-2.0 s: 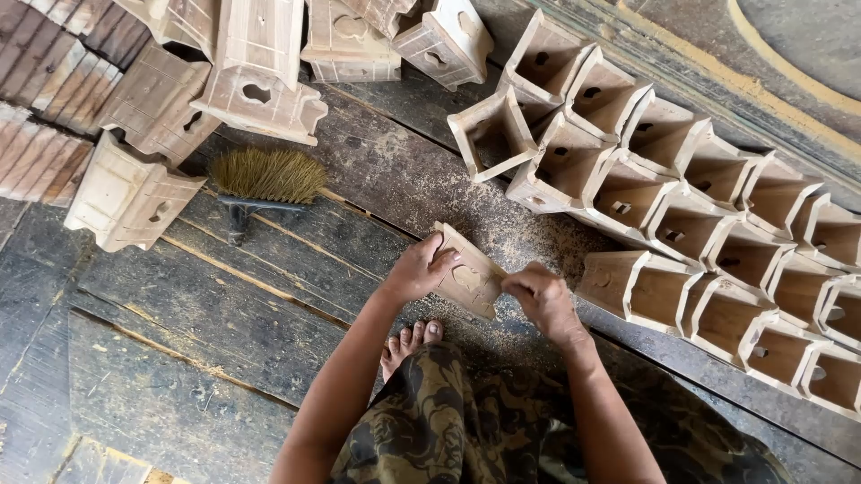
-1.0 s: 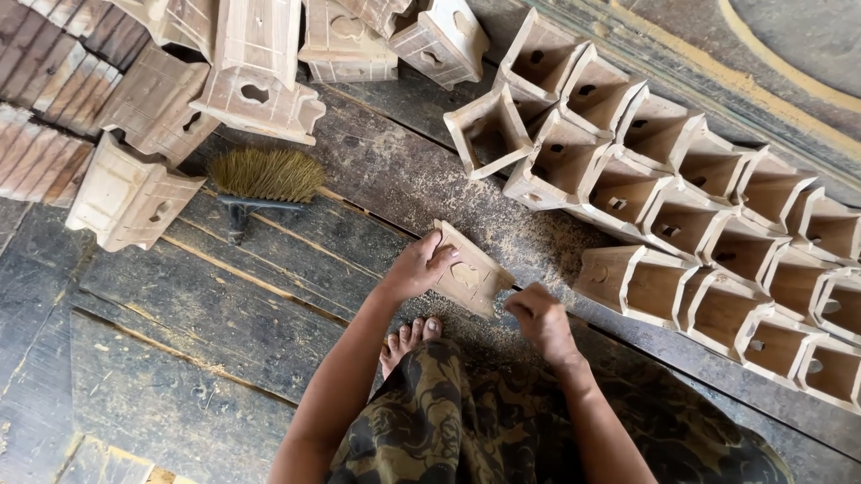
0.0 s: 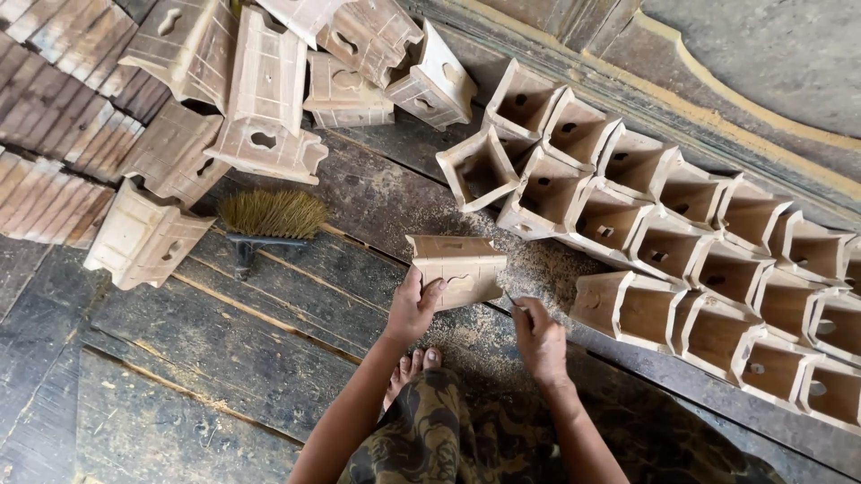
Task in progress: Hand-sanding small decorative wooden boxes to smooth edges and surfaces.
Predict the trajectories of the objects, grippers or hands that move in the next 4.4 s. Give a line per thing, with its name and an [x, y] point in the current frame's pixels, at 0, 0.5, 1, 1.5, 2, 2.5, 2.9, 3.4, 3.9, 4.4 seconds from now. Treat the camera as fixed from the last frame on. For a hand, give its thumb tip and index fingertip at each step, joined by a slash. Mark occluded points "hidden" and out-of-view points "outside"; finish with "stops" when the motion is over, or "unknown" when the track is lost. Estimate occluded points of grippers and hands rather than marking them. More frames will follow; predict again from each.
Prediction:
tapered wooden box with cutouts: [457, 269] [458, 267] [463, 297] [466, 279] [465, 279] [467, 280] [464, 278] [462, 279] [467, 282] [461, 276]
small thin sanding tool: [510, 298] [485, 280] [497, 283] [509, 286] [494, 283] [476, 285] [460, 287] [458, 288] [465, 317] [446, 289]
left hand: [442, 287]/[427, 269] [441, 292]/[425, 279] [416, 283]/[451, 296] [445, 298]/[447, 288] [457, 295]/[436, 270] [430, 275]/[432, 270] [428, 262]/[450, 277] [435, 265]/[449, 274] [444, 281]/[447, 285] [423, 271]/[438, 281]
right hand: [518, 312]/[513, 309] [490, 295]/[483, 287] [506, 349]/[504, 350] [514, 301]/[507, 289] [501, 299]/[493, 286] [499, 346]/[495, 368] [469, 301]/[460, 292] [467, 305]/[458, 292] [474, 335]/[464, 321] [459, 304]/[449, 295]

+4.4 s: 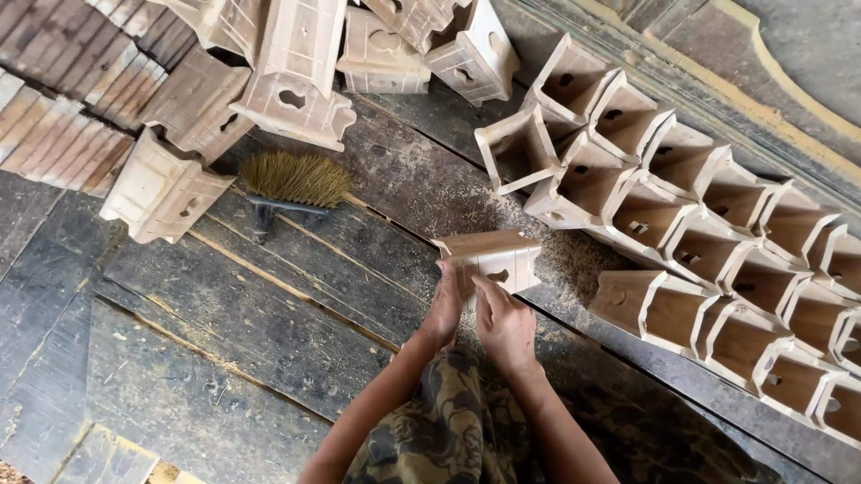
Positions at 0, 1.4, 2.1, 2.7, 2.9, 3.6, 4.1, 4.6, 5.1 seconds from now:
tapered wooden box with cutouts: [490, 261] [490, 266] [486, 263] [493, 267] [494, 292] [475, 270] [482, 261] [483, 268] [470, 278]
small thin sanding tool: [472, 273] [533, 302] [535, 262] [544, 278] [547, 284] [556, 301] [563, 301] [552, 301] [554, 298]
left hand: [454, 253]/[463, 264] [488, 275]/[485, 270] [481, 294]/[476, 279] [489, 278]/[489, 271] [483, 278]/[492, 289] [469, 311]/[450, 299] [467, 298]/[452, 302] [460, 313]/[458, 299] [454, 299]/[454, 293]
right hand: [484, 289]/[474, 280] [542, 312]/[536, 315] [537, 276]/[527, 263] [516, 354]/[519, 339] [544, 341]/[536, 345] [560, 311]/[557, 308] [562, 308]/[560, 305] [558, 308]/[553, 302] [558, 305]/[556, 299]

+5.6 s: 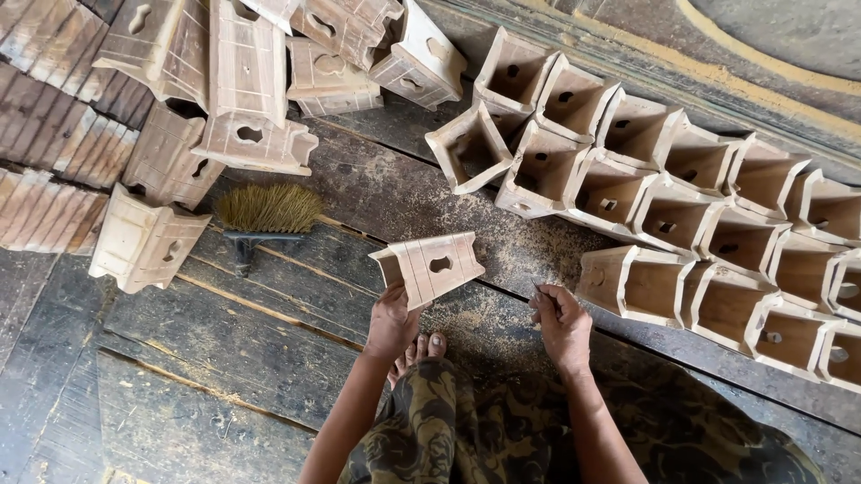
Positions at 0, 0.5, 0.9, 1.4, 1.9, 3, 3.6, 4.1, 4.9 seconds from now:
tapered wooden box with cutouts: [430, 268] [490, 279] [577, 247] stops
tapered wooden box with cutouts: [470, 147] [470, 147] [470, 147] [453, 147] [449, 138] [482, 130] stops
tapered wooden box with cutouts: [249, 59] [249, 59] [249, 59] [249, 59] [249, 59] [240, 49] [365, 231] [412, 274] [414, 257]
small thin sanding tool: [535, 288] [593, 282] [624, 283] [598, 279] [597, 273] [560, 245] [540, 270] [491, 293] [491, 278]
left hand: [427, 299]/[421, 297] [491, 301]/[494, 312] [560, 290]/[590, 276] [465, 181]/[463, 172] [477, 142]/[477, 147] [281, 81]/[191, 4] [375, 253]/[361, 195] [355, 281]/[365, 297] [390, 267]/[395, 271]
right hand: [541, 293]/[539, 289] [600, 294]/[600, 286] [632, 294]/[629, 287] [603, 291]/[602, 286] [601, 287]/[603, 279] [565, 255]/[565, 247] [553, 281]/[549, 276] [497, 300]/[493, 293] [495, 290]/[489, 282]

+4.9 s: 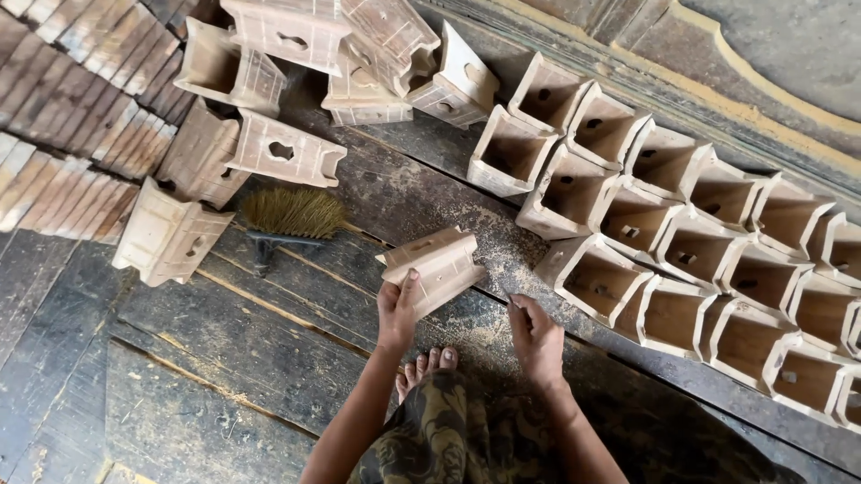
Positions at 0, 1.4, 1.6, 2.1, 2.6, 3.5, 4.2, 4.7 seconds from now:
tapered wooden box with cutouts: [432, 270] [436, 270] [435, 270] [432, 270] [431, 272] [426, 278] [455, 277] [458, 277]
small thin sanding tool: [510, 297] [482, 279] [477, 273] [459, 263] [468, 291] [427, 289] [444, 291] [435, 290]
left hand: [409, 279]/[412, 283] [422, 283]/[419, 290] [420, 284]/[417, 288] [427, 285]/[422, 291] [425, 282]/[422, 287] [393, 256]/[415, 265] [414, 259]/[430, 266] [421, 268]/[443, 271]
right hand: [514, 310]/[508, 301] [488, 295]/[480, 288] [487, 289]/[476, 284] [462, 278]/[453, 269] [478, 304]/[468, 302] [436, 303]/[425, 298] [454, 307]/[443, 299] [447, 308]/[438, 297]

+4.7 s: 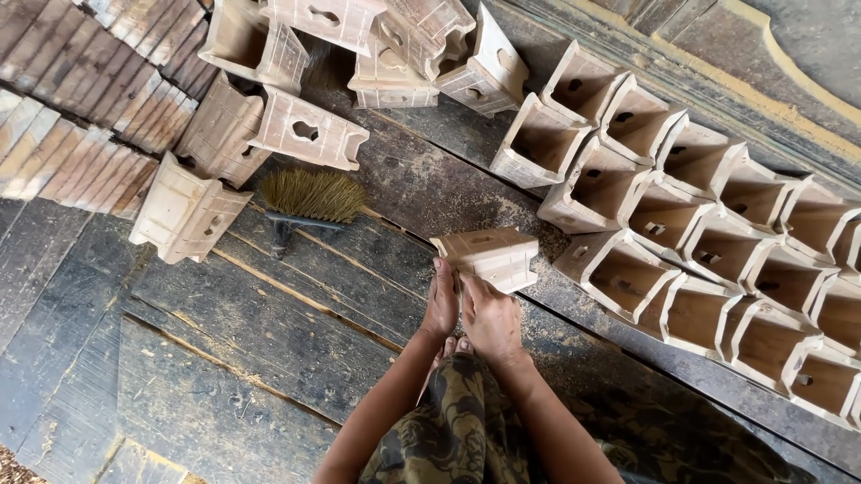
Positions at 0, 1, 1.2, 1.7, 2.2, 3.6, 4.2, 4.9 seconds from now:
small thin sanding tool: [457, 274] [533, 263] [531, 260] [531, 290] [539, 298] [485, 279] [473, 274] hidden
left hand: [448, 250]/[466, 255] [481, 275]/[471, 285] [483, 274]/[475, 281] [476, 270]/[468, 274] [472, 278]/[463, 287] [455, 239]/[468, 263] [466, 241]/[479, 264] [442, 256]/[467, 259]
right hand: [468, 292]/[460, 281] [540, 278]/[533, 268] [532, 275]/[528, 264] [537, 306]/[531, 303] [546, 308]/[538, 303] [494, 295]/[486, 292] [488, 289]/[476, 283] [499, 327]/[494, 334]

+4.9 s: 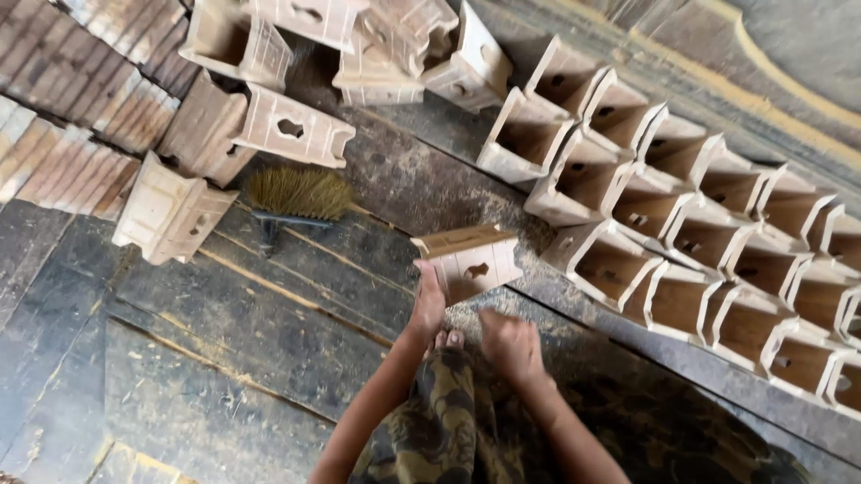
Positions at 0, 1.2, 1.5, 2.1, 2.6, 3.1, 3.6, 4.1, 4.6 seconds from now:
small thin sanding tool: hidden [456, 302] [472, 287] [504, 257] [508, 270] [513, 282] [498, 253] [491, 255] [486, 288]
left hand: [430, 250]/[455, 253] [430, 253]/[449, 266] [469, 270]/[454, 272] [457, 291]/[446, 281] [463, 280]/[472, 289] [457, 276]/[453, 256] [462, 276]/[453, 249] [460, 277]/[454, 260] [448, 265]/[447, 257]
right hand: [489, 320]/[484, 327] [463, 312]/[459, 328] [519, 302]/[513, 305] [511, 278]/[501, 267] [515, 325]/[512, 334] [522, 290]/[518, 288] [499, 266]/[492, 257] [501, 268]/[490, 258] [494, 299]/[487, 298]

